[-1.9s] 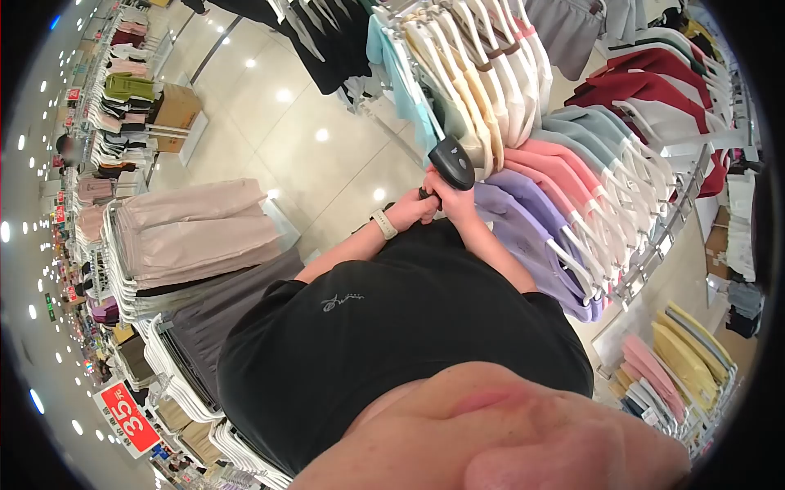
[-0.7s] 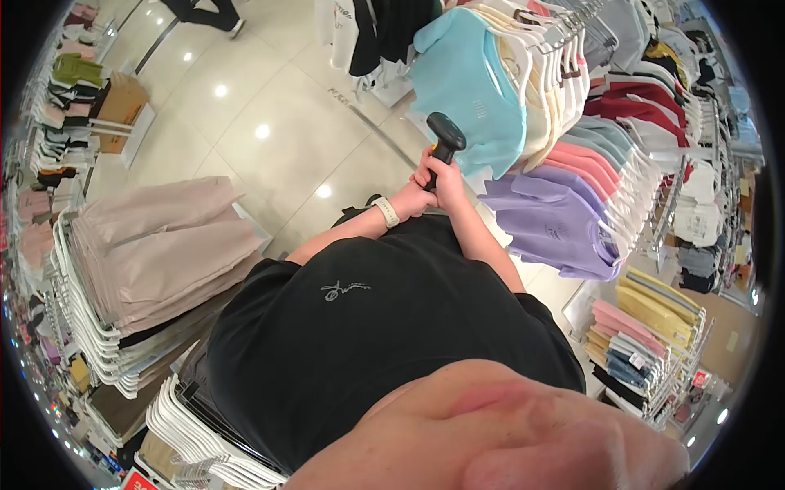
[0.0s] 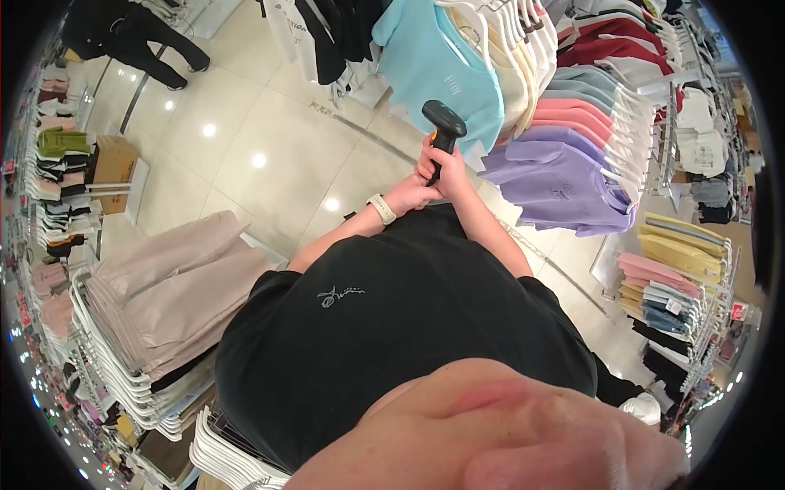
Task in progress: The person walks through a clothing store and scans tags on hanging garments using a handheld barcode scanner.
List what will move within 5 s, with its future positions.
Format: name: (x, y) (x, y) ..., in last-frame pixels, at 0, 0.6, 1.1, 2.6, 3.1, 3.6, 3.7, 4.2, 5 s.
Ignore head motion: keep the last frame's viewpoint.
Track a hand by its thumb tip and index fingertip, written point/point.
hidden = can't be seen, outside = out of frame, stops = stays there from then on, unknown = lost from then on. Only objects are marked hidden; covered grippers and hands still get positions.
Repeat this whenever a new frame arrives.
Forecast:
black handheld barcode scanner: (443, 135) (452, 129) (450, 131) (450, 119) (459, 121) (451, 122) (451, 123) (444, 128) (433, 129)
left hand: (440, 194)/(435, 193) (440, 181)/(446, 189) (437, 181)/(444, 189) (437, 174)/(440, 188) (435, 171)/(437, 183) (436, 175)/(437, 189) (436, 175)/(437, 188) (431, 173)/(434, 186) (415, 150)/(434, 160)
right hand: (428, 146)/(428, 146) (456, 123)/(441, 127) (452, 120)/(440, 128) (450, 109)/(440, 117) (460, 111)/(449, 118) (451, 113)/(441, 120) (452, 113)/(442, 121) (444, 119)/(433, 126) (431, 125)/(418, 126)

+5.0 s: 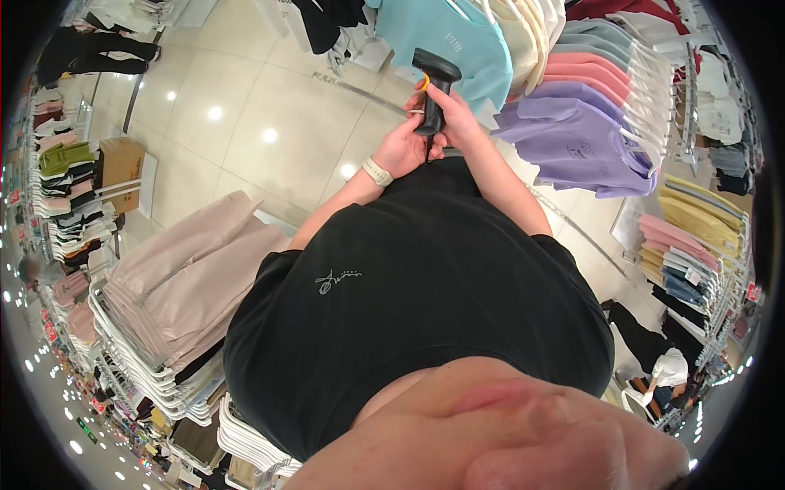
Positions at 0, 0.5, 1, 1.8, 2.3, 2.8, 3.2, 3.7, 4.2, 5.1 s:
black handheld barcode scanner: (434, 89) (412, 85) (424, 89) (452, 108) (510, 135) (526, 158) (505, 158) (457, 139) (387, 126) (379, 27)
left hand: (417, 114)/(439, 122) (417, 113)/(429, 107) (425, 135)/(435, 115) (436, 148)/(451, 146) (485, 163)/(488, 161) (507, 189)/(512, 187) (494, 194)/(492, 195) (445, 176)/(439, 176) (380, 167)/(381, 166) (339, 43)/(336, 31)
right hand: (431, 86)/(418, 87) (433, 105)/(416, 98) (436, 108)/(420, 99) (468, 117)/(440, 111) (505, 138)/(497, 139) (521, 163)/(514, 160) (500, 163)/(492, 167) (451, 141)/(445, 152) (378, 128)/(376, 137) (368, 27)/(370, 29)

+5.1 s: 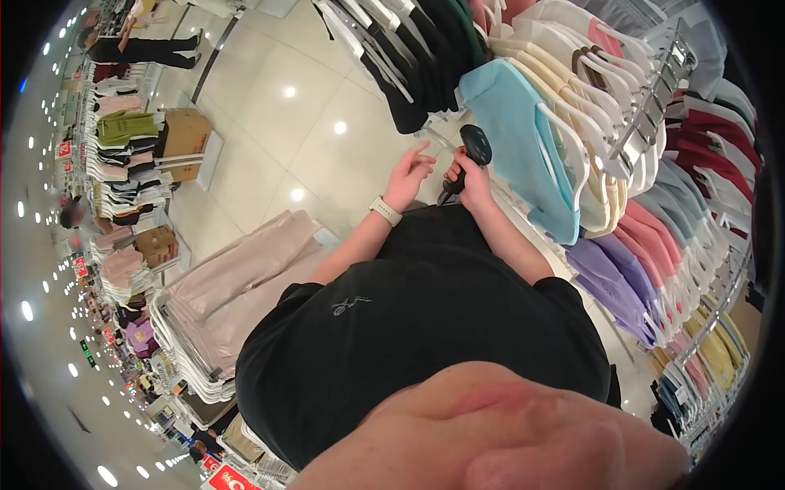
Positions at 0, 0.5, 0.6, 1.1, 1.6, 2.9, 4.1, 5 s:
black handheld barcode scanner: (469, 156) (458, 129) (448, 128) (424, 123) (428, 133) (440, 145) (444, 144) (443, 135)
left hand: (425, 165)/(425, 144) (399, 105)/(360, 91) (391, 98)/(359, 89) (398, 85)/(390, 73) (372, 96)/(369, 89) (375, 105)/(361, 97) (387, 83)/(384, 87) (428, 67)/(401, 61)
right hand: (457, 153)/(459, 154) (446, 136)/(444, 135) (437, 141)/(434, 139) (414, 141)/(413, 140) (419, 149)/(419, 149) (434, 161)/(433, 162) (438, 160)/(436, 160) (438, 149)/(435, 152)

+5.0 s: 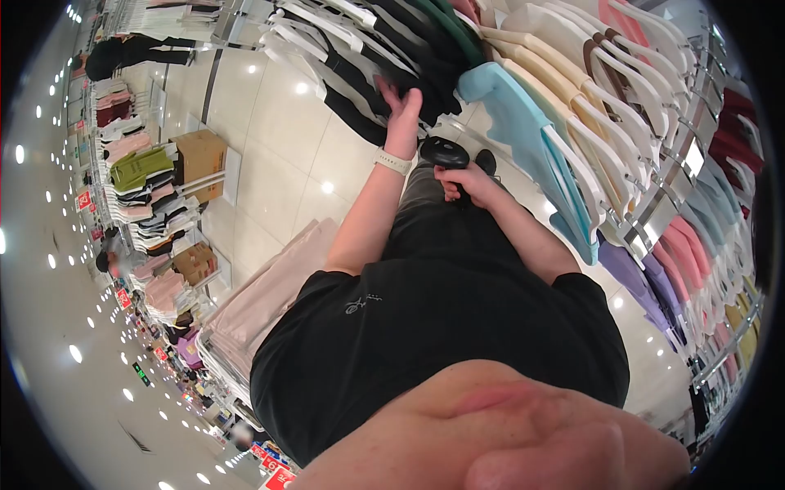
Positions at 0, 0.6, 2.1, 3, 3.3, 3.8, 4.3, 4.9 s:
black handheld barcode scanner: (444, 157) (449, 156) (455, 145) (458, 157) (467, 159) (434, 161) (378, 165) (315, 172)
left hand: (411, 86)/(383, 78) (377, 95)/(431, 112) (371, 85)/(366, 91) (366, 107)/(373, 106) (378, 106)/(373, 103) (399, 140)/(387, 124) (339, 168)/(365, 149) (323, 199)/(327, 172)
right hand: (440, 174)/(438, 176) (444, 175)/(441, 175) (447, 162)/(447, 162) (451, 173)/(452, 175) (457, 174)/(458, 176) (427, 171)/(426, 173) (365, 178)/(355, 163) (309, 186)/(308, 173)

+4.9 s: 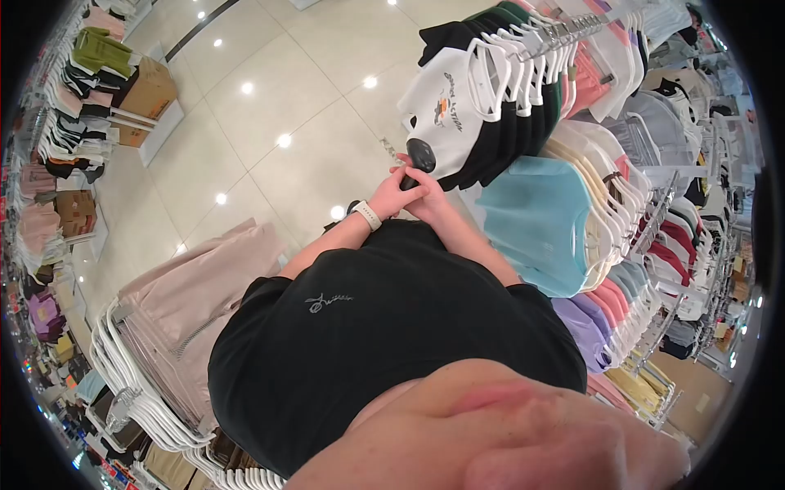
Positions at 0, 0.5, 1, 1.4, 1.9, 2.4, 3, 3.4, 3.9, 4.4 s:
black handheld barcode scanner: (417, 162) (387, 153) (389, 149) (384, 153) (380, 181) (352, 206) (271, 259) (248, 271) (238, 267) (241, 291)
left hand: (425, 189)/(413, 168) (382, 182)/(382, 160) (383, 176)/(386, 152) (384, 181)/(385, 162) (393, 200)/(380, 189) (376, 223)/(356, 210) (294, 265)/(274, 260) (268, 266)/(255, 268) (250, 254)/(240, 265) (253, 278)/(246, 289)
right hand: (409, 171)/(399, 159) (371, 163)/(372, 158) (375, 158)/(375, 154) (370, 163)/(371, 158) (373, 195)/(372, 193) (352, 221)/(350, 221) (282, 269)/(282, 270) (258, 279)/(261, 280) (250, 270)/(252, 271) (256, 290)/(258, 292)

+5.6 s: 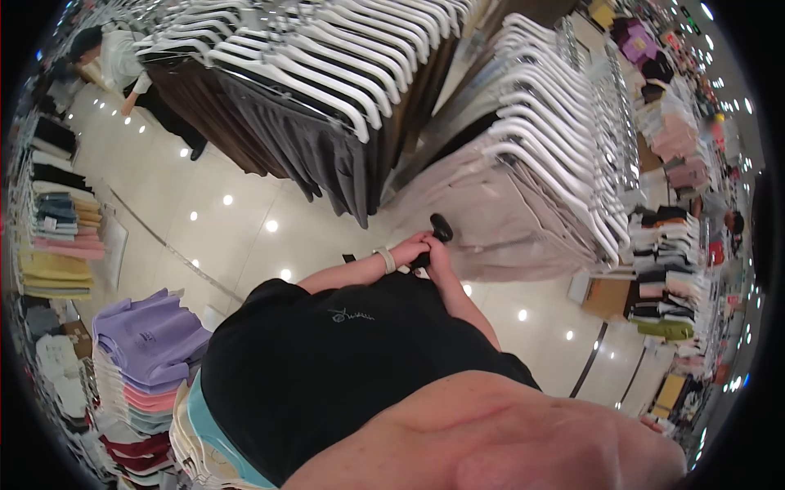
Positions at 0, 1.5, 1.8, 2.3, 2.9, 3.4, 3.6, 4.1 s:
black handheld barcode scanner: (437, 234) (525, 308) (542, 290) (552, 259) (558, 235) (566, 190) (565, 192) (535, 246)
left hand: (430, 246)/(437, 233) (526, 305)/(524, 313) (542, 289)/(540, 293) (532, 261)/(525, 259) (519, 256)/(517, 256) (545, 256)/(528, 248) (557, 261)/(551, 263) (538, 270)/(523, 260)
right hand: (426, 237)/(425, 234) (512, 312)/(515, 298) (532, 295)/(531, 279) (549, 271)/(548, 263) (565, 239)/(560, 236) (574, 197)/(569, 191) (572, 199)/(567, 192) (539, 257)/(534, 250)

